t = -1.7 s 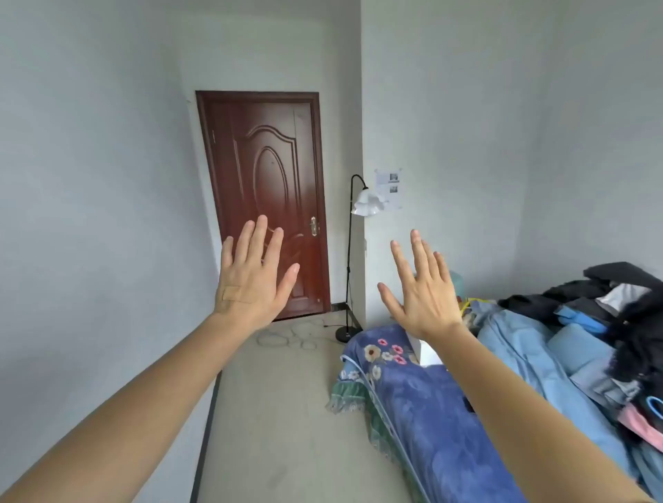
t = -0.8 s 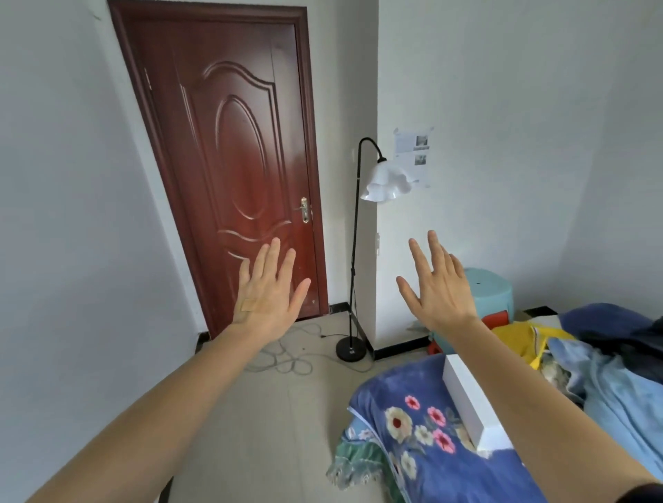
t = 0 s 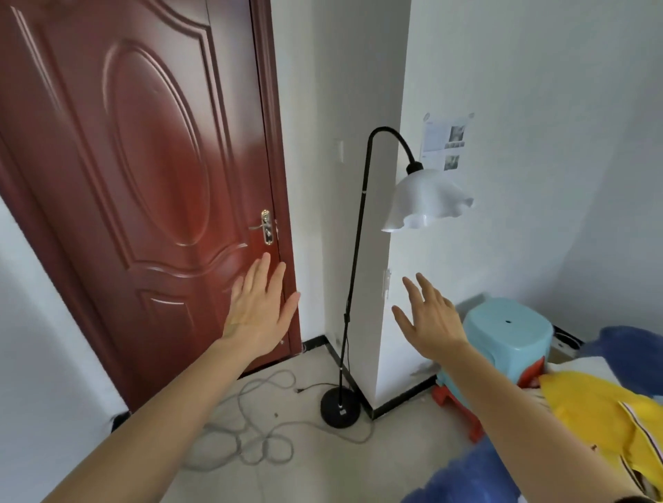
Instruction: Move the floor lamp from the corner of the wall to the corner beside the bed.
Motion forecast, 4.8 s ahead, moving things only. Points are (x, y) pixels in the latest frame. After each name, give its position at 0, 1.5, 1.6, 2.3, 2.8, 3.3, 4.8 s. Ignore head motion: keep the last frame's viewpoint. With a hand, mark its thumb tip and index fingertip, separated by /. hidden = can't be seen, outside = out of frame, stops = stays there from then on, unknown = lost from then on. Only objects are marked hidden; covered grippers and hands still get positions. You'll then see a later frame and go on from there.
black floor lamp with white shade: (354, 264) (370, 249) (364, 248) (374, 254) (428, 276) (467, 408) hidden
black lamp power cord: (323, 385) (323, 385) (323, 385) (323, 385) (312, 292) (252, 380) hidden
left hand: (294, 292)/(279, 263) (351, 238)/(351, 247) (347, 236)/(347, 246) (340, 232)/(338, 243) (360, 241)/(360, 257) (323, 338)/(324, 363) unknown
right hand: (396, 307)/(407, 280) (347, 302)/(362, 295) (339, 302)/(354, 296) (333, 288)/(335, 292) (342, 309)/(345, 316) (314, 420)/(313, 431) unknown

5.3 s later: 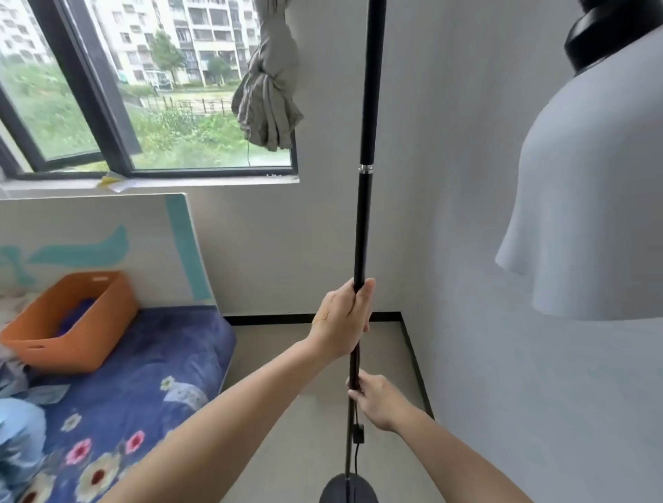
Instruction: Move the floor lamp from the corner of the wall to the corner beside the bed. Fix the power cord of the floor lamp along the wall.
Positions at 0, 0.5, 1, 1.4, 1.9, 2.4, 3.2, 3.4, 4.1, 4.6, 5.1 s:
black floor lamp with white shade: (360, 249) (373, 197) (368, 179) (371, 170) (378, 172) (376, 170) (380, 169) (383, 172) (379, 169) (374, 179) (375, 175)
black lamp power cord: (358, 436) (357, 345) (361, 294) (358, 278) (362, 270) (365, 258) (359, 259) (359, 264) (363, 265) (365, 291) (374, 322)
left hand: (368, 279)/(362, 309) (366, 207)/(361, 226) (372, 181)/(367, 199) (366, 171)/(362, 185) (371, 172)/(367, 185) (376, 143)/(376, 143) (374, 148)/(376, 150) (377, 151)/(380, 157) (372, 152)/(376, 158) (361, 195)/(353, 202) (366, 201)/(368, 206)
right hand: (352, 390)/(352, 388) (349, 283)/(350, 289) (358, 227)/(359, 233) (355, 211)/(354, 217) (360, 206)/(360, 211) (363, 199)/(363, 200) (360, 198)/(373, 195) (360, 197)/(372, 196) (357, 201)/(370, 201) (356, 224)/(356, 227) (358, 260)/(356, 260)

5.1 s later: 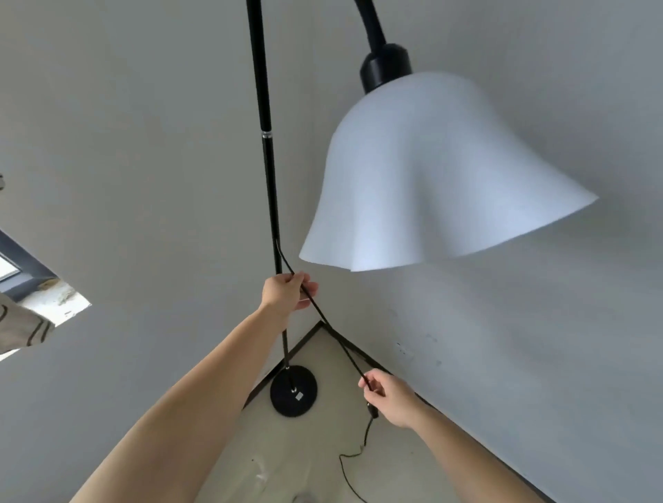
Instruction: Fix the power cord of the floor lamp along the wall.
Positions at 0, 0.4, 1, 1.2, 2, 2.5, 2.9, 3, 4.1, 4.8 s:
black lamp power cord: (368, 399) (430, 416) (449, 374) (427, 379) (420, 350) (415, 360) (387, 325) (382, 326) (353, 343) (366, 344)
left hand: (298, 277)/(307, 282) (388, 317)/(392, 330) (388, 304)/(388, 308) (403, 336)/(396, 351) (414, 338)/(422, 338) (427, 359)/(430, 367) (395, 328)/(400, 328) (394, 329)/(397, 330) (385, 350)/(390, 353) (385, 345)/(388, 347)
right hand: (366, 392)/(362, 393) (421, 377)/(406, 367) (465, 421)/(460, 442) (452, 402)/(443, 419) (467, 424)/(473, 446) (456, 385)/(447, 394) (447, 387)/(440, 400) (443, 387)/(435, 399) (397, 363)/(394, 374) (403, 361)/(395, 364)

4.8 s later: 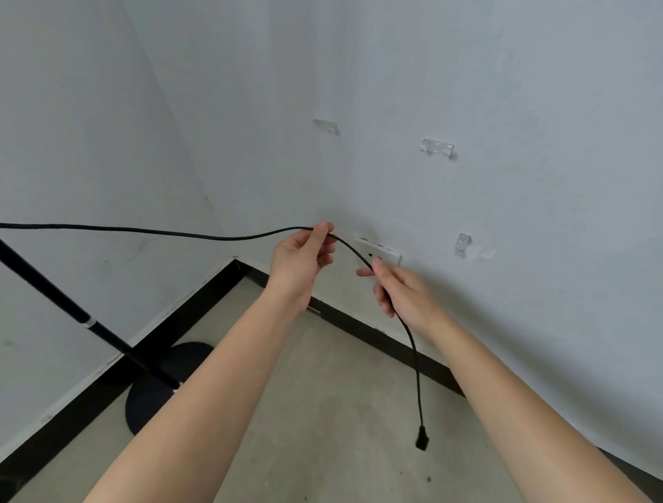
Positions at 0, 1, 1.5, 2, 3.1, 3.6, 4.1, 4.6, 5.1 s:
black lamp power cord: (275, 232) (268, 178) (266, 148) (274, 146) (306, 135) (312, 134) stops
left hand: (324, 227)/(333, 231) (312, 126)/(316, 133) (315, 124)/(318, 129) (318, 125)/(319, 132) (401, 173)/(399, 179) (412, 151)/(414, 156) (421, 143)/(423, 153) (431, 145)/(418, 150) (434, 141)/(426, 152)
right hand: (374, 260)/(358, 276) (341, 106)/(344, 121) (358, 128)/(352, 135) (361, 190)/(360, 184) (441, 211)/(432, 226) (495, 166)/(481, 162) (483, 162)/(468, 147) (482, 191)/(477, 197) (497, 179)/(489, 192)

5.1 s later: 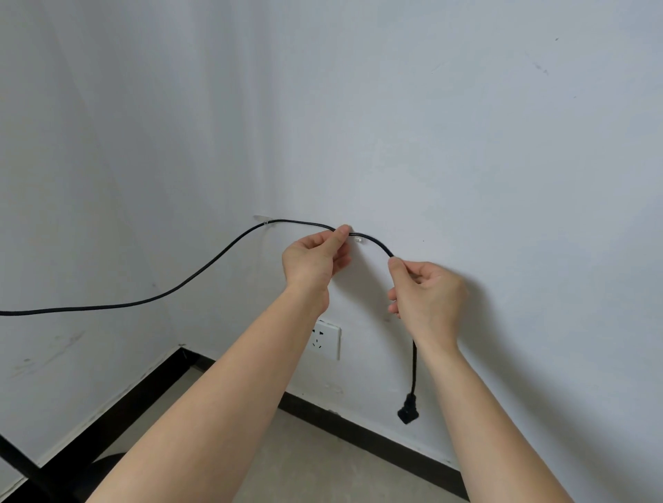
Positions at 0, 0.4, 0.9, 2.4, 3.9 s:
left hand: (348, 230)/(344, 239) (351, 234)/(345, 245) (355, 254)/(355, 262) (385, 312)/(389, 306) (347, 363)/(339, 341)
right hand: (397, 258)/(393, 269) (376, 291)/(369, 302) (380, 344)/(377, 354) (389, 335)/(399, 357) (411, 360)/(406, 369)

